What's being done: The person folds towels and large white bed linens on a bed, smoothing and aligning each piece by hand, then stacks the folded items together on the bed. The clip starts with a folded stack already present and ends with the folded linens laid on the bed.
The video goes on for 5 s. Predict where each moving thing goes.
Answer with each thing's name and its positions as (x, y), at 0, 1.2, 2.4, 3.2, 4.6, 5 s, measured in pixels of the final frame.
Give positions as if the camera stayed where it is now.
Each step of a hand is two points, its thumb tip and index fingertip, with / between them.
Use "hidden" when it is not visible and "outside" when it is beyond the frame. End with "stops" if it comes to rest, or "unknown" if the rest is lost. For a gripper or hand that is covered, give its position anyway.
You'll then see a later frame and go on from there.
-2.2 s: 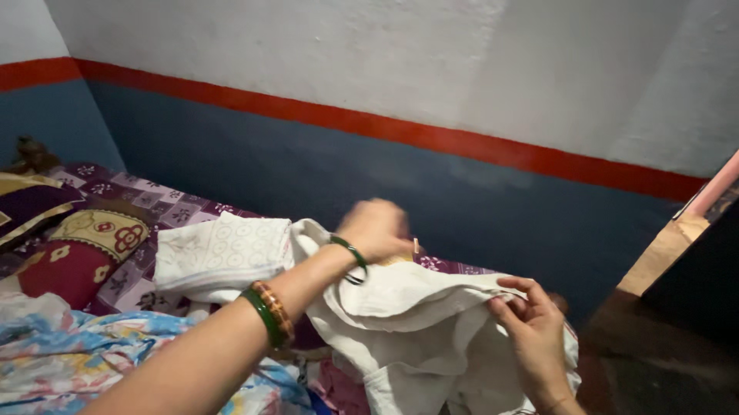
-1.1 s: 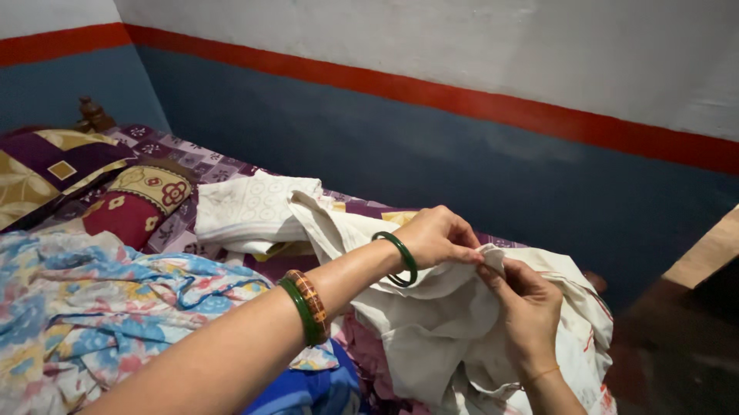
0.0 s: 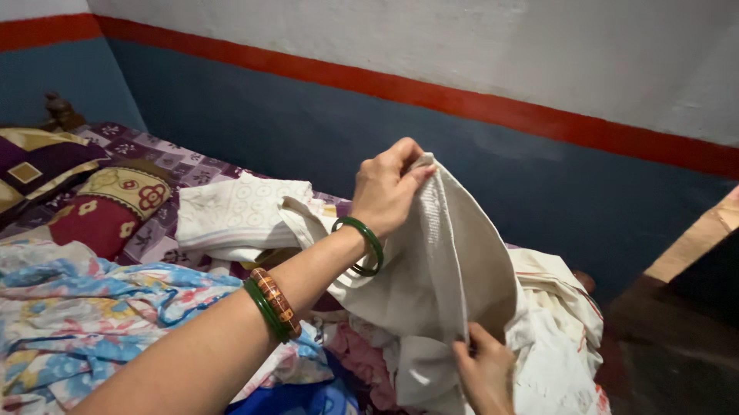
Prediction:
plain white towel: (439, 271) (455, 232) (410, 311) (392, 309) (412, 324) (416, 323)
left hand: (431, 163)/(421, 163) (313, 72)/(311, 84) (387, 270)/(398, 246) (417, 267)/(393, 264) (416, 303)/(394, 277) (396, 308)/(387, 277)
right hand: (458, 338)/(463, 325) (575, 226)/(574, 208) (483, 358)/(500, 359) (432, 385)/(463, 322) (514, 362)/(519, 315) (544, 364)/(541, 335)

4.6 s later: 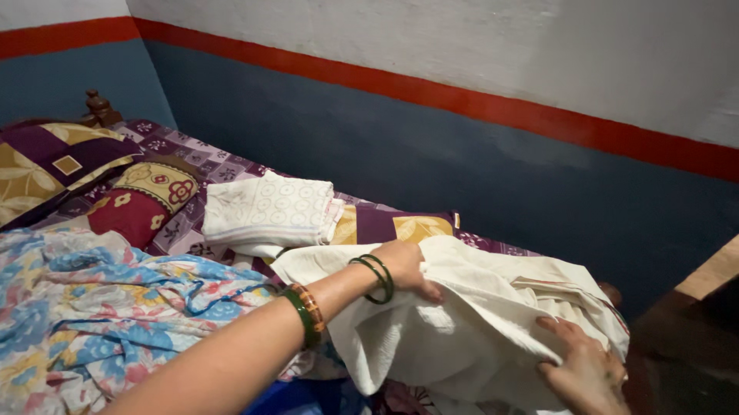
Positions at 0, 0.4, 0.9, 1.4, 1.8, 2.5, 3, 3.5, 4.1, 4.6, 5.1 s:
plain white towel: (433, 323) (437, 322) (426, 322) (417, 316) (425, 330) (428, 326) (431, 318) (456, 311) (473, 300) (568, 87) (479, 298)
left hand: (439, 303)/(415, 275) (417, 306)/(409, 275) (493, 300)/(493, 290) (502, 346)/(499, 340) (501, 312)/(496, 308) (492, 311)/(488, 306) (524, 320)/(530, 311) (452, 228)/(442, 230) (352, 224)/(349, 212) outside (314, 222)/(310, 226)
right hand: (537, 368)/(544, 320) (569, 371)/(566, 341) (547, 365)/(531, 345) (534, 358)/(521, 341) (541, 337)/(543, 317) (544, 381)/(561, 355) (554, 331)/(550, 305) (657, 308)/(643, 292) (712, 294)/(692, 290) outside (727, 320)/(723, 317)

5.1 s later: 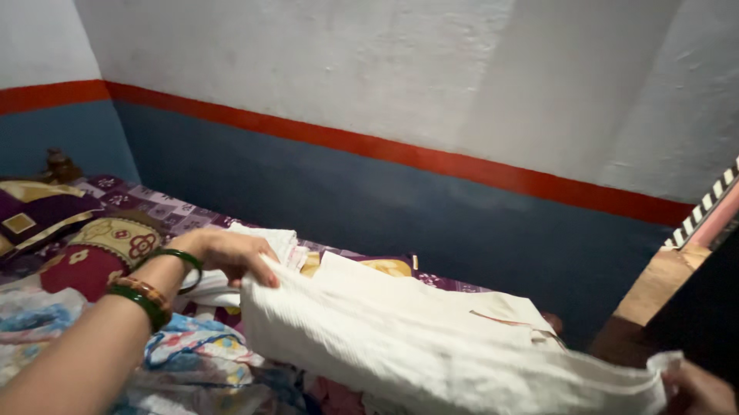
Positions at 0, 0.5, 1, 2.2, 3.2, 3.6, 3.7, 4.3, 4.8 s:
plain white towel: (439, 346) (439, 345) (439, 352) (436, 357) (439, 362) (428, 362) (422, 363) (456, 369) (468, 377)
left hand: (278, 280)/(274, 283) (313, 244)/(312, 239) (317, 352)/(298, 331) (298, 342)/(289, 344) (312, 355)/(309, 352) (291, 360)/(301, 340) (284, 368)/(296, 344) (417, 377)/(419, 332) (401, 398)/(379, 363)
right hand: (659, 352)/(656, 350) (602, 341)/(598, 341) outside/(534, 409) outside (427, 396)/(447, 365) (426, 406)/(438, 377) outside/(431, 385) (394, 404)/(431, 354) outside/(454, 412)

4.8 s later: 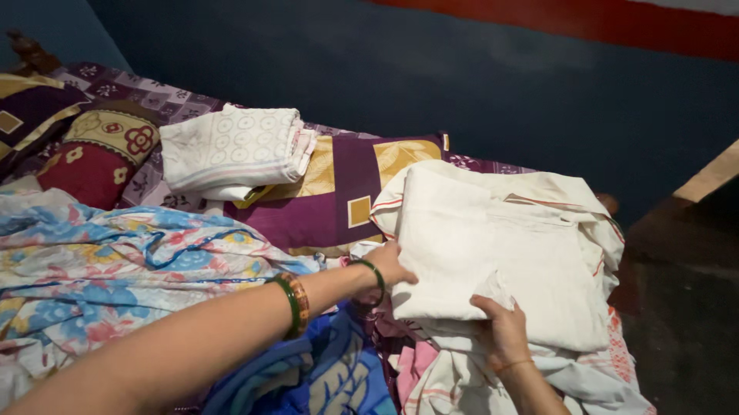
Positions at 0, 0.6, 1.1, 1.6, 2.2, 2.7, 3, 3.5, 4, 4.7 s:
plain white towel: (497, 259) (495, 255) (502, 261) (484, 270) (507, 279) (495, 285) (492, 290) (492, 289) (469, 298) (311, 140)
left hand: (422, 281)/(399, 247) (411, 299)/(404, 280) (399, 249)/(411, 222) (395, 237)/(395, 219) (451, 216)/(450, 204) (440, 236)/(426, 223) (439, 242)/(417, 227) (451, 243)/(418, 228) (422, 245)/(423, 236) (227, 128)/(229, 122)
right hand: (474, 302)/(478, 292) (441, 304)/(480, 257) (460, 309)/(441, 269) (523, 285)/(520, 266) (571, 314)/(567, 301) (563, 315)/(555, 302) (554, 316)/(565, 315) (552, 316)/(559, 318) (545, 313)/(528, 305) (370, 141)/(373, 127)

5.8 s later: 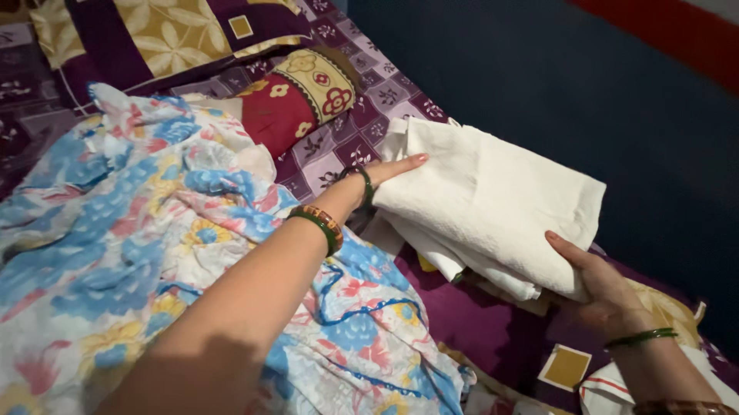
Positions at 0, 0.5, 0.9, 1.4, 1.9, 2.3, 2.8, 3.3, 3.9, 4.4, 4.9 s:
plain white towel: (494, 205) (501, 192) (485, 202) (490, 197) (685, 220) outside (644, 330) (660, 348) stops
circle-patterned white towel: (473, 259) (473, 259) (473, 259) (464, 252) (584, 273) (686, 370) (544, 252) (565, 285) stops
white cloth with dark green border: (430, 248) (430, 248) (430, 248) (430, 248) (430, 248) (430, 248) (430, 248) (456, 205) (453, 165) outside (634, 289)
folded yellow cloth: (427, 264) (427, 264) (427, 264) (427, 264) (427, 264) (427, 264) (427, 264) (465, 266) (469, 237) outside (587, 349)
left hand: (420, 162)/(404, 161) (423, 120)/(403, 91) (369, 142)/(356, 157) (402, 147)/(378, 150) (510, 163)/(508, 151) (585, 229)/(580, 229) (524, 266)/(526, 266) (425, 199)/(415, 205) (446, 168)/(432, 158) (731, 184)/(715, 167) (514, 232)/(503, 245)
right hand: (550, 235)/(548, 246) (577, 228)/(567, 232) (532, 244)/(532, 248) (523, 237)/(517, 237) outside/(713, 273) outside (689, 353)/(689, 373) (612, 275)/(641, 263) (531, 228)/(551, 219) outside (686, 298)/(662, 300)

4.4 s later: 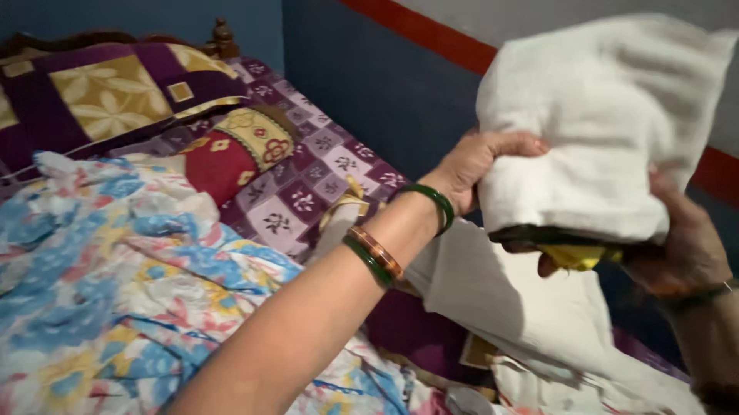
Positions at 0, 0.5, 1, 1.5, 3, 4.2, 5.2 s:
plain white towel: (520, 294) (520, 294) (520, 294) (520, 294) (520, 294) (488, 314) (301, 190)
circle-patterned white towel: (421, 267) (421, 267) (421, 267) (421, 267) (421, 267) (483, 326) (298, 201)
white cloth with dark green border: (595, 138) (510, 250) (504, 239) (507, 244) outside (538, 264) (323, 133)
folded yellow cloth: (577, 254) (492, 309) (484, 299) (463, 286) (463, 224) (446, 227) (235, 121)
left hand: (531, 156)/(533, 148) (427, 226)/(424, 240) (427, 260)/(428, 251) (415, 228)/(422, 222) (439, 216)/(443, 210) (442, 235)/(440, 241) (239, 145)/(247, 147)
right hand: (643, 180)/(606, 163) (557, 255)/(550, 263) (537, 253)/(540, 260) (529, 265)/(534, 270) outside (557, 285)/(565, 298) (351, 147)/(347, 149)

